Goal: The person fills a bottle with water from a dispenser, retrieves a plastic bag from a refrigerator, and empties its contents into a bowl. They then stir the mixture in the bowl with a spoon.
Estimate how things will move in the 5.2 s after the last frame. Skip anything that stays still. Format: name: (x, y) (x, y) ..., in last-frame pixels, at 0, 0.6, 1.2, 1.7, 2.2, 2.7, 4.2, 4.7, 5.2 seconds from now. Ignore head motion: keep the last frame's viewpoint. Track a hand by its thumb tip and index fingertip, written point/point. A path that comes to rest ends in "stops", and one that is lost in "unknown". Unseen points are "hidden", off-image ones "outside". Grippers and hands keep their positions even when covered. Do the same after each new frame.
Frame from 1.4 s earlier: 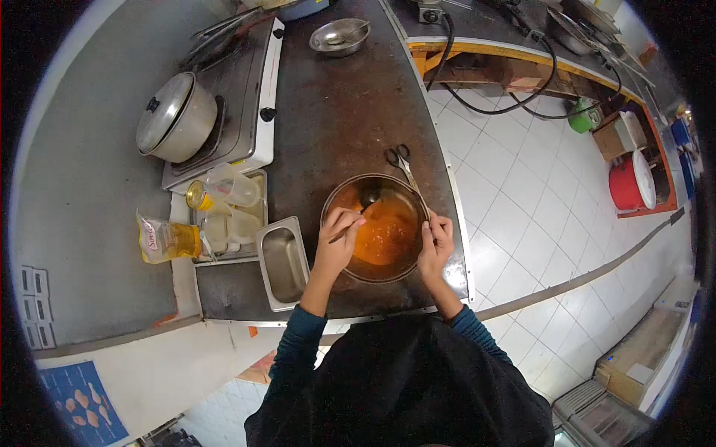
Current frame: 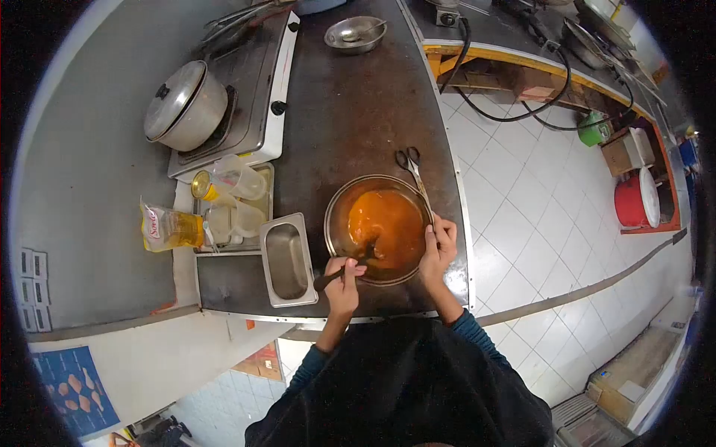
black spoon: (348, 269) (343, 229) (382, 239) (354, 267) (366, 228) (368, 274) (345, 229) (355, 262) (334, 252)
left hand: (350, 260)/(354, 262) (345, 229)/(349, 228) (386, 234)/(390, 235) (359, 264)/(361, 264) (372, 231)/(373, 229) (372, 277)/(372, 274) (349, 229)/(348, 228) (356, 252)/(362, 252) (336, 247)/(339, 248)

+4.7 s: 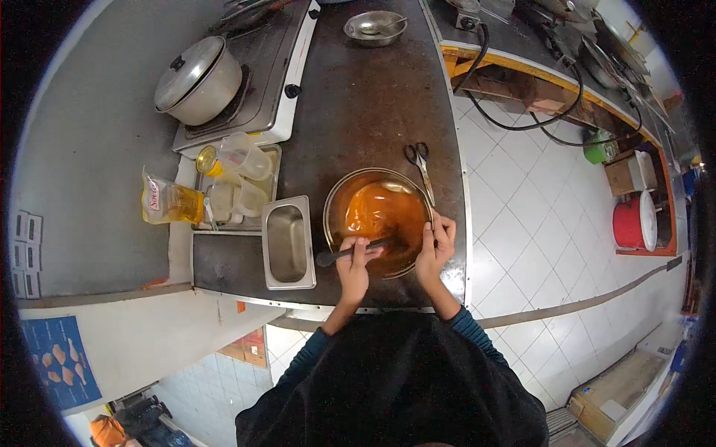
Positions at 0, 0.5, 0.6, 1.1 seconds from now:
black spoon: (358, 249) (337, 237) (336, 248) (351, 215)
left hand: (359, 239)/(365, 240) (340, 232)/(343, 234) (340, 239)/(344, 242) (349, 213)/(353, 212)

